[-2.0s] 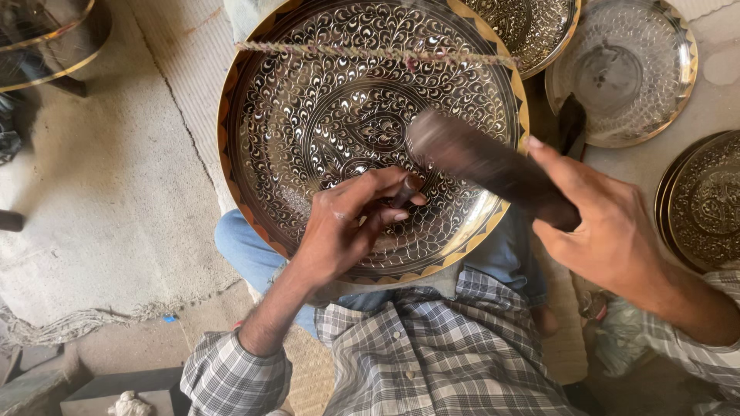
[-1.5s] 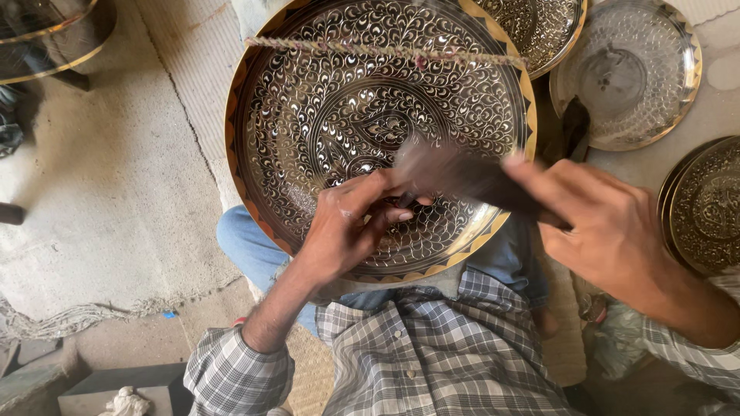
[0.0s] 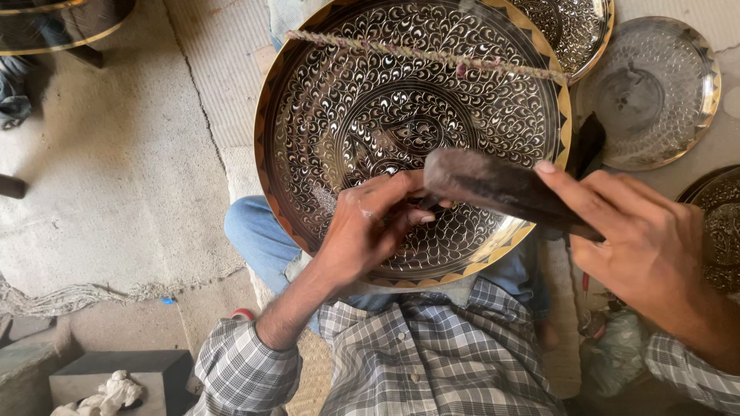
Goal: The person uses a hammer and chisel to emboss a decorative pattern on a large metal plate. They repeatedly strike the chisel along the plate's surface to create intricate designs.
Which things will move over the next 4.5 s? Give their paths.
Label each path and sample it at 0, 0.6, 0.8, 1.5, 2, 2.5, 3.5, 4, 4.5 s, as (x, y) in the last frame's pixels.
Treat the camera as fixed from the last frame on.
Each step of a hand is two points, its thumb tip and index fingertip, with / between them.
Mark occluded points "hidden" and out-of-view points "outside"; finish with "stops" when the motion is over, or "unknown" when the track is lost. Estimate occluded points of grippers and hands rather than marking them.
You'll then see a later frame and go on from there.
dark wooden mallet stick: (511, 192) (668, 144) (558, 172) (514, 198) (535, 186) (583, 162) (538, 161) (487, 193) (487, 191)
small metal chisel: (428, 201) (434, 202) (434, 203) (429, 208) (434, 207) (430, 204) (400, 205) stops
left hand: (424, 211)/(442, 180) (418, 215)/(441, 185) (420, 219)/(441, 187) (421, 218)/(444, 188) (421, 223)/(437, 201) (419, 218)/(438, 187) (397, 219)/(400, 191) (399, 221)/(403, 192) (404, 223)/(405, 195)
right hand: (585, 226)/(550, 167) (568, 222)/(610, 158) (565, 235)/(596, 148) (568, 229)/(555, 172) (563, 238)/(573, 160) (567, 220)/(613, 137) (556, 214)/(582, 139) (550, 223)/(519, 172) (571, 220)/(527, 168)

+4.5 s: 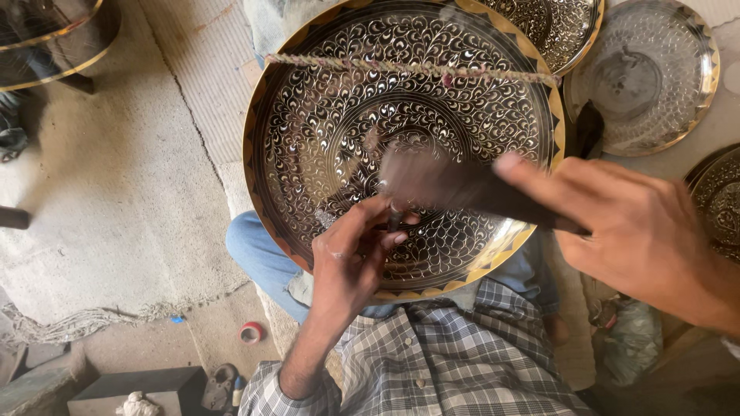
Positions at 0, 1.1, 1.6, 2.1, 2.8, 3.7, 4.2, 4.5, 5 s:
dark wooden mallet stick: (480, 192) (467, 193) (481, 185) (455, 207) (441, 207) (438, 188) (433, 206) (433, 155) (492, 114)
small metal chisel: (395, 217) (386, 222) (368, 232) (373, 248) (375, 249) (373, 241) (375, 249) (367, 245) (372, 224)
left hand: (397, 232)/(396, 204) (389, 227)/(389, 202) (386, 247)/(367, 212) (388, 258)/(354, 232) (390, 257)/(355, 228) (390, 256)/(360, 229) (387, 259)/(357, 234) (383, 256)/(354, 232) (387, 248)/(365, 206)
right hand: (567, 216)/(517, 167) (551, 208)/(501, 158) (541, 220)/(517, 149) (547, 227)/(481, 186) (544, 197)/(445, 177) (528, 209)/(438, 152) (538, 206)/(444, 169) (503, 187)/(455, 122) (551, 257)/(521, 120)

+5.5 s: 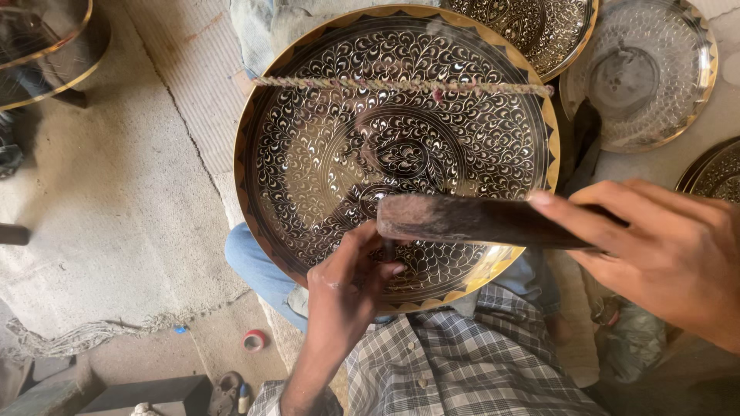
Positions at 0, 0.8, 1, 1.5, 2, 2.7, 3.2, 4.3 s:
dark wooden mallet stick: (491, 222) (487, 205) (486, 206) (478, 219) (480, 220) (488, 208) (483, 216) (480, 223)
right hand: (574, 256)/(537, 201) (551, 256)/(508, 176) (545, 257)/(503, 187) (548, 257)/(498, 190) (546, 248)/(497, 193) (559, 239)/(539, 175) (543, 256)/(506, 190) (559, 243)/(498, 200)

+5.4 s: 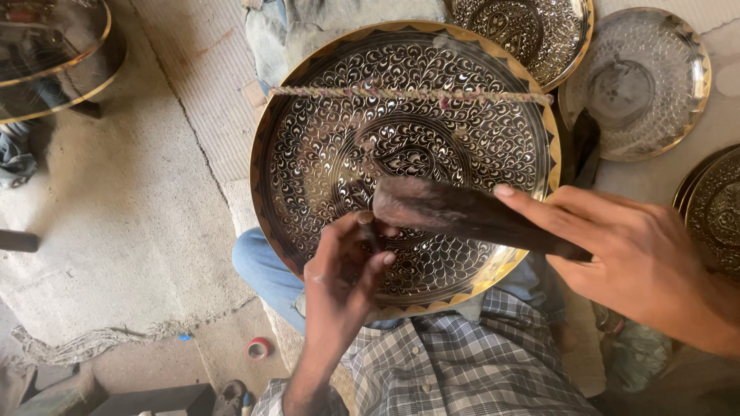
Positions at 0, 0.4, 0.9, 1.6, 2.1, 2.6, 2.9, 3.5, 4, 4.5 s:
dark wooden mallet stick: (480, 217) (492, 218) (481, 230) (494, 208) (489, 219) (485, 216) (495, 228) (601, 277) (655, 344) (531, 274)
small metal chisel: (370, 232) (393, 242) (391, 247) (392, 238) (394, 241) (394, 238) (375, 239) (453, 260) (459, 273) (457, 270)
left hand: (388, 254)/(374, 217) (398, 261)/(389, 223) (395, 264)/(388, 228) (392, 259)/(389, 223) (390, 257)/(392, 225) (391, 257)/(388, 224) (388, 257)/(385, 225) (444, 273)/(470, 239) (437, 285)/(474, 263) (440, 282)/(479, 258)
right hand: (550, 254)/(503, 192) (547, 253)/(526, 191) (553, 265)/(500, 212) (550, 255)/(516, 181) (545, 262)/(510, 197) (540, 253)/(507, 188) (542, 261)/(530, 204) (524, 300)/(537, 290) (569, 329)/(614, 306) (532, 307)/(562, 268)

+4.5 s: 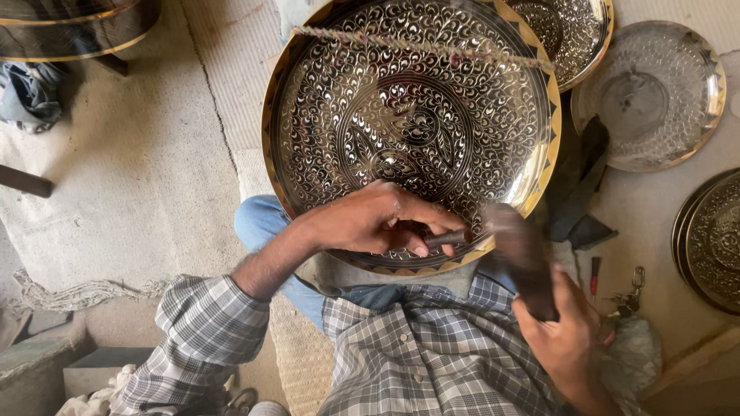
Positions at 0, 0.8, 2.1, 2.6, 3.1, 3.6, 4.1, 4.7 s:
dark wooden mallet stick: (523, 262) (544, 255) (573, 243) (571, 234) (526, 244) (514, 238) (540, 233) (546, 222)
small metal chisel: (446, 238) (452, 235) (452, 241) (451, 229) (454, 235) (453, 227) stops
left hand: (428, 250)/(469, 228) (415, 234)/(463, 221) (414, 237)/(466, 230) (440, 248)/(470, 215) (436, 249)/(462, 230) (437, 238)/(463, 214) stops
right hand: (519, 297)/(555, 258) (537, 288)/(556, 243) (534, 290)/(565, 242) (515, 270)/(566, 244) (526, 285)/(568, 242) (533, 281)/(562, 238) (532, 279)/(575, 215) (533, 274)/(567, 210)

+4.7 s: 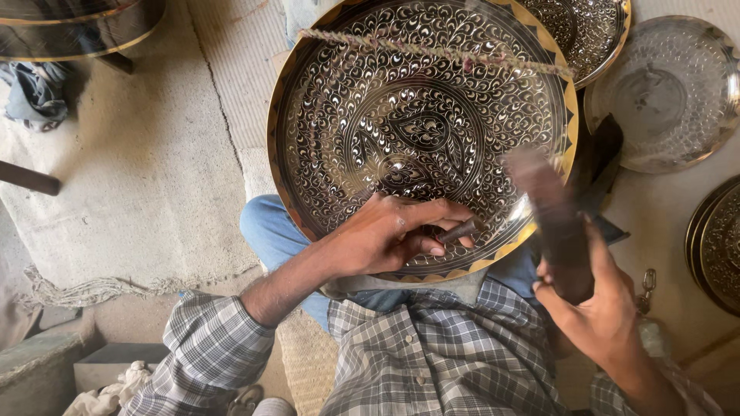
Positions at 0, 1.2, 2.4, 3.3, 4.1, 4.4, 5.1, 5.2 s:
dark wooden mallet stick: (554, 225) (583, 231) (504, 192) (515, 171) (498, 202) (527, 178) (501, 190) (498, 186)
small metal chisel: (457, 232) (428, 210) (425, 210) (426, 206) (424, 215) (412, 204) (415, 201) (416, 200)
left hand: (438, 242)/(467, 215) (425, 233)/(428, 192) (425, 228)/(425, 190) (425, 229)/(421, 196) (422, 225)/(428, 195) (414, 220)/(414, 189) stops
right hand: (540, 278)/(576, 214) (519, 261)/(556, 235) (555, 236)/(548, 152) (577, 235)/(533, 169) (575, 240)/(534, 178) (567, 222)/(571, 147) (565, 236)/(529, 165) (567, 233)/(523, 177)

